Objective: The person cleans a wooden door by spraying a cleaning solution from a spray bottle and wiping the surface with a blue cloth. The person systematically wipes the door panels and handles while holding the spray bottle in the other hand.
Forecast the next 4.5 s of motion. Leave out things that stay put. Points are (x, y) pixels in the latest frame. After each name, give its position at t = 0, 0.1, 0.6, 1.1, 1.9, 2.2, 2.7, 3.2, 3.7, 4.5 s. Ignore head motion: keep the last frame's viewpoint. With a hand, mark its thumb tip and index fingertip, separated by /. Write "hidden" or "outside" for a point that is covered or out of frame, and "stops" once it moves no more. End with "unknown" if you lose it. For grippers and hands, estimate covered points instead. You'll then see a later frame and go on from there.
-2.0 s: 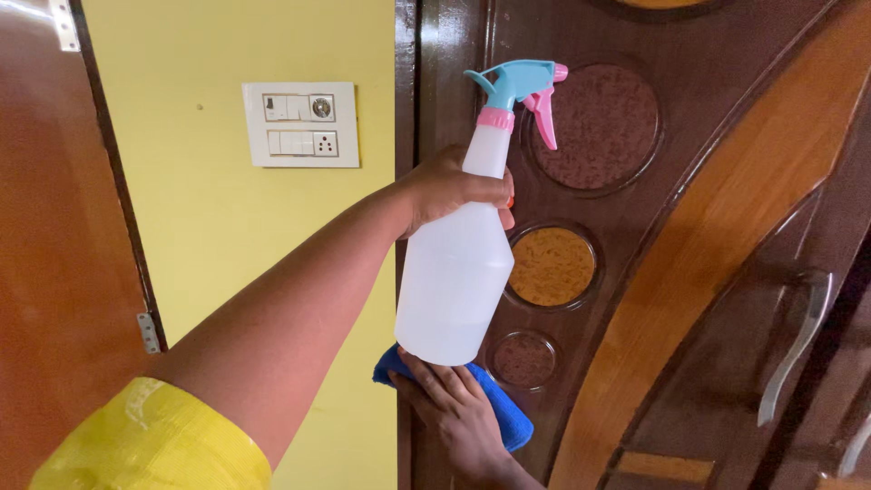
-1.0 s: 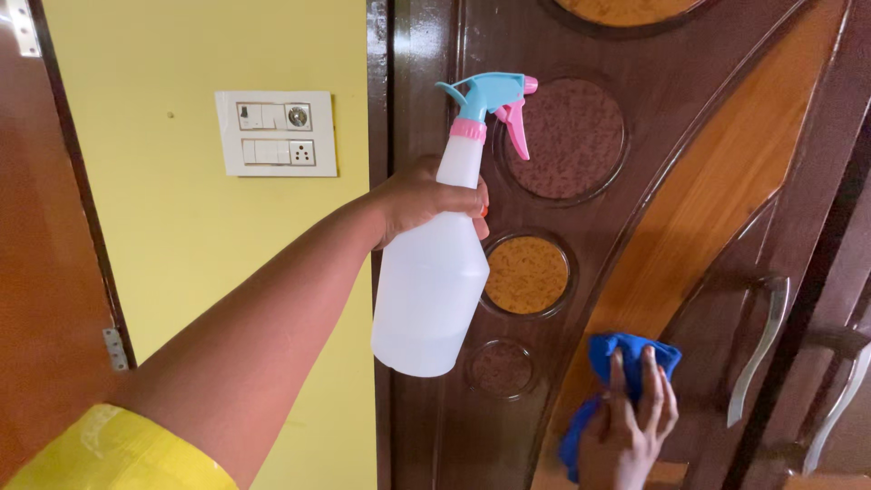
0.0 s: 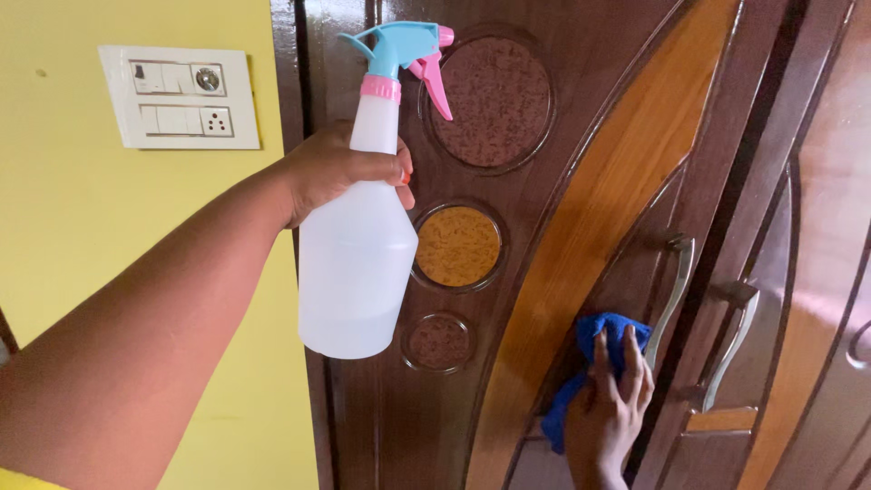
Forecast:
white spray bottle with blue and pink nozzle: (361, 225) (361, 224) (362, 223) (359, 220) (362, 220) (362, 217) (368, 220) (379, 290) (380, 295) (386, 280)
blue cleaning cloth: (599, 370) (590, 389) (614, 313) (582, 420) (637, 444) (633, 432) (626, 450) (603, 446) (517, 422) (446, 419)
left hand: (403, 175)/(406, 173) (402, 174)/(406, 173) (400, 175)/(406, 174) (399, 174)/(405, 171) (402, 174)/(405, 171) (399, 171)/(405, 169) (407, 174)/(410, 172) (416, 246)/(419, 240) (418, 248)/(422, 244) (414, 230)/(416, 229)
right hand: (597, 377)/(599, 334) (586, 396)/(587, 353) (622, 314)/(622, 263) (586, 431)/(574, 378) (643, 435)/(641, 396) (641, 425)/(640, 385) (620, 438)/(624, 406) (603, 438)/(614, 400) (503, 423)/(500, 386) (402, 436)/(371, 396)

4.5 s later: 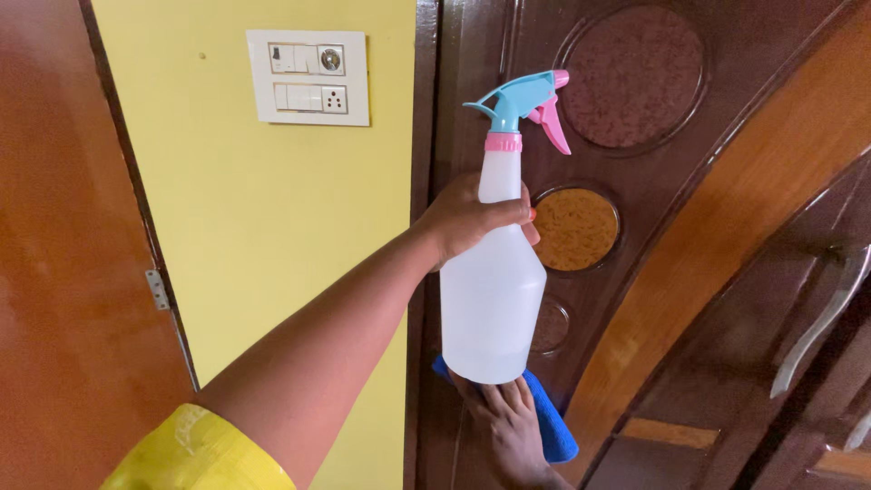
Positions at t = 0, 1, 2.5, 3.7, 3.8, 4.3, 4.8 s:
blue cleaning cloth: (531, 404) (537, 418) (738, 478) (546, 431) (533, 430) (456, 419) (507, 441)
right hand: (484, 413)/(459, 369) (508, 429)/(481, 392) (746, 484)/(733, 439) (516, 442)/(499, 399) (491, 434)/(477, 394) (423, 433)/(400, 393) (485, 452)/(458, 415)

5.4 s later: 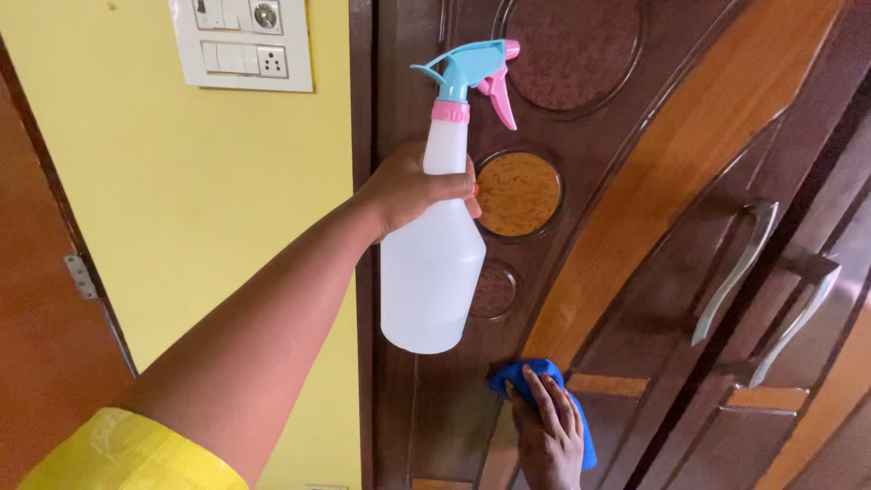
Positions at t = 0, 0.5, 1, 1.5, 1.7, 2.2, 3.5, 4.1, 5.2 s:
white spray bottle with blue and pink nozzle: (435, 234) (440, 276) (437, 287) stops
blue cleaning cloth: (547, 406) (547, 404) (572, 409) (581, 417) (609, 419) (591, 403) (669, 412) (675, 437) (639, 462)
left hand: (470, 185)/(470, 186) (474, 230)/(472, 226) (470, 246)/(467, 240) (467, 247)/(466, 240) stops
right hand: (521, 409)/(511, 383) (523, 409)/(512, 380) (567, 420)/(554, 381) (588, 423)/(573, 381) (619, 426)/(603, 386) (598, 409)/(581, 371) (679, 402)/(681, 364) (691, 414)/(693, 375) (651, 443)/(652, 406)

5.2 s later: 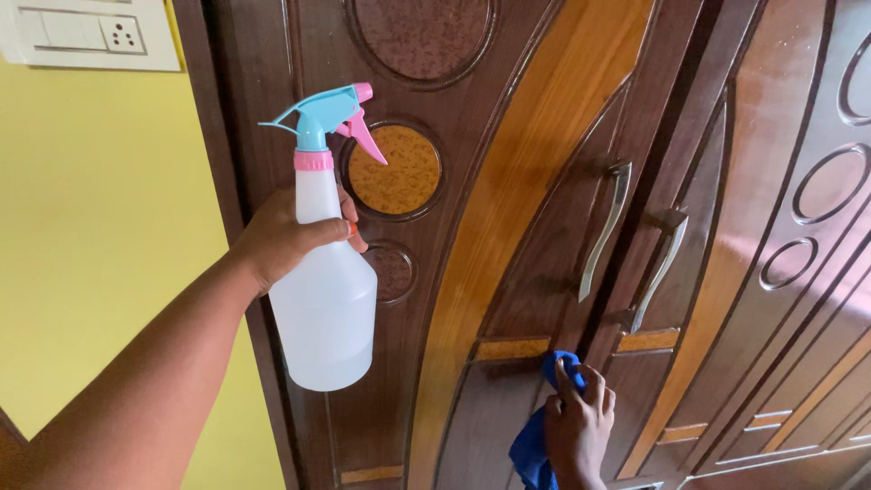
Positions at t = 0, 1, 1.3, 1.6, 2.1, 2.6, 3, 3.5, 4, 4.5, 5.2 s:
blue cleaning cloth: (548, 418) (499, 412) (558, 362) (546, 382) (493, 393) (433, 389) (397, 402) (338, 403) (400, 408) (449, 401) (469, 407)
right hand: (559, 399)/(557, 365) (508, 402)/(501, 367) (561, 354)/(565, 325) (542, 388)/(550, 348) (491, 395)/(498, 353) (419, 398)/(414, 363) (350, 422)/(330, 384) (291, 429)/(267, 399) (373, 434)/(346, 402) (435, 416)/(417, 389) (471, 405)/(462, 379)

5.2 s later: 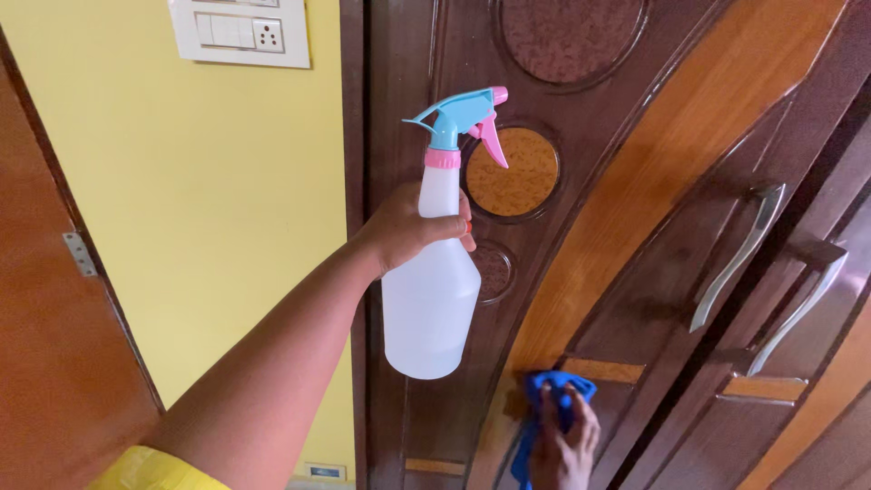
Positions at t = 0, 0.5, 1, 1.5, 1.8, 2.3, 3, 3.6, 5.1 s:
blue cleaning cloth: (547, 419) (591, 423) (583, 434) (551, 440) (602, 450) (653, 388) (606, 455) (519, 444) (420, 427)
right hand: (547, 418)/(542, 390) (600, 436)/(593, 393) (585, 434)/(608, 400) (556, 451)/(542, 413) (610, 452)/(602, 414) (653, 397)/(663, 352) (609, 455)/(621, 419) (522, 445)/(523, 408) (403, 443)/(385, 407)

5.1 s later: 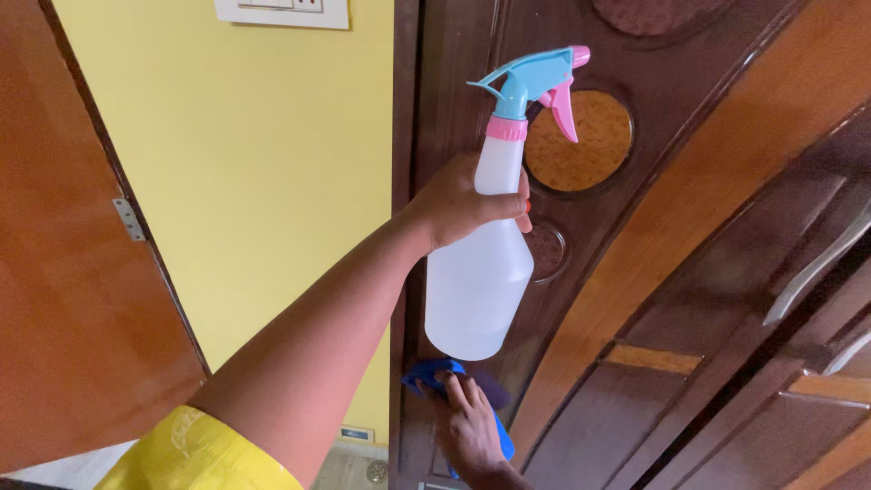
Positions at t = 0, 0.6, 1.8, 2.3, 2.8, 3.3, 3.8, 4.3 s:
white spray bottle with blue and pink nozzle: (485, 248) (463, 268) (450, 285) stops
blue cleaning cloth: (459, 402) (511, 414) (458, 412) (511, 413) (568, 423) (513, 423) (599, 440) (548, 422)
left hand: (522, 207)/(520, 204) (505, 230)/(503, 224) (491, 252)/(487, 245) stops
right hand: (441, 416)/(424, 380) (511, 420)/(491, 386) (430, 414)/(415, 386) (506, 418)/(492, 389) (572, 422)/(569, 392) (518, 432)/(504, 395) (609, 439)/(609, 408) (551, 417)/(550, 384)

